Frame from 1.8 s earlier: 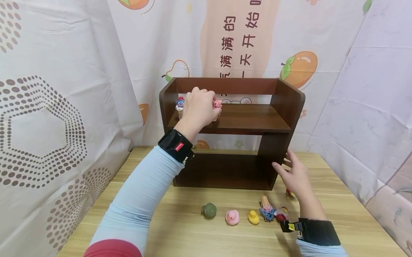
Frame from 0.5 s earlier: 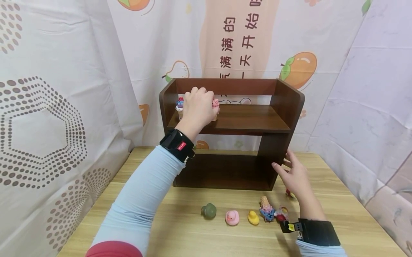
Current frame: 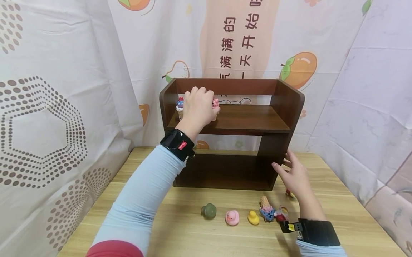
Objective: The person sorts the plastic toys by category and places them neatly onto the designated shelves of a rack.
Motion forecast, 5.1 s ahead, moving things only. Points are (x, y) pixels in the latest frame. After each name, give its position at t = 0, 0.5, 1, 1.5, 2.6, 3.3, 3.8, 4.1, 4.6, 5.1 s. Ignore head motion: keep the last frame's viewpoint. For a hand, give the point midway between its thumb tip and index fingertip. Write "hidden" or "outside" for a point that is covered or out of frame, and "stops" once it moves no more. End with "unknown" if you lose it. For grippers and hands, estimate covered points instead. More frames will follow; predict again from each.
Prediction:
left hand: (219, 103) (220, 99) (216, 92) (204, 93) (172, 109) (164, 119) (167, 127) (169, 131) (169, 136) (173, 140)
right hand: (283, 154) (283, 155) (283, 155) (283, 155) (286, 153) (296, 149) (302, 151) (306, 155) (312, 157) (312, 161)

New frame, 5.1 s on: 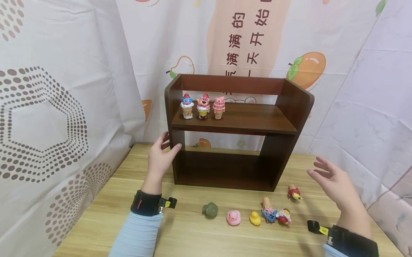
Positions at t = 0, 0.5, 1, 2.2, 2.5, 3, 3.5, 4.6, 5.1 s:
right hand: (318, 164) (315, 172) (307, 181) (299, 194) (298, 195) (298, 196) (298, 196) (298, 194) (299, 189)

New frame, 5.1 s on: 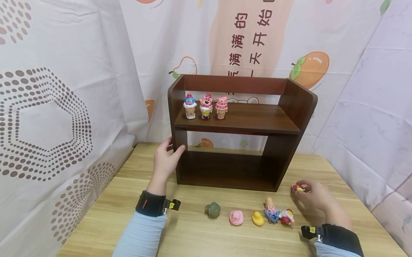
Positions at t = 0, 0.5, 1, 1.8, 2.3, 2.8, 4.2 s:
yellow-green alien ice-cream cone toy: (298, 188) (299, 187) (300, 183) (300, 177) (297, 175) (291, 174) (261, 166)
right hand: (302, 190) (303, 187) (304, 183) (304, 177) (301, 175) (297, 177) (269, 167)

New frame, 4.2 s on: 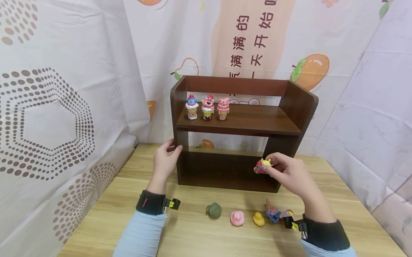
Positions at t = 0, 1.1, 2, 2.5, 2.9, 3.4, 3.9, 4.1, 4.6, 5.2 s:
yellow-green alien ice-cream cone toy: (263, 166) (261, 135) (251, 114) (245, 110) (243, 111) (240, 111) stops
right hand: (270, 167) (268, 134) (257, 110) (253, 106) (250, 105) (246, 105) (244, 103) stops

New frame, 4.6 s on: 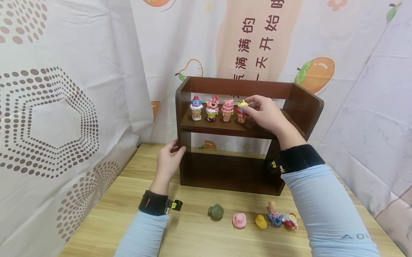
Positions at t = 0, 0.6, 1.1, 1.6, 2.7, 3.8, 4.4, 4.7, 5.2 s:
right hand: (248, 104) (248, 103) (255, 102) (260, 108) (273, 145) (275, 168) (279, 181) (281, 189) (283, 201)

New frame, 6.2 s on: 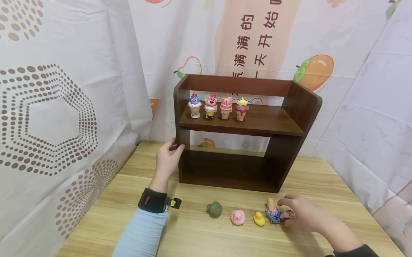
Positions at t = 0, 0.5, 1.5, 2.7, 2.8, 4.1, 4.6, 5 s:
red and white ice-cream toy: (287, 216) (286, 218) (286, 218) (288, 216) (287, 215) (288, 211) (285, 204) (281, 198)
right hand: (287, 218) (289, 222) (290, 223) (289, 217) (289, 216) (288, 212) (285, 206) (283, 199)

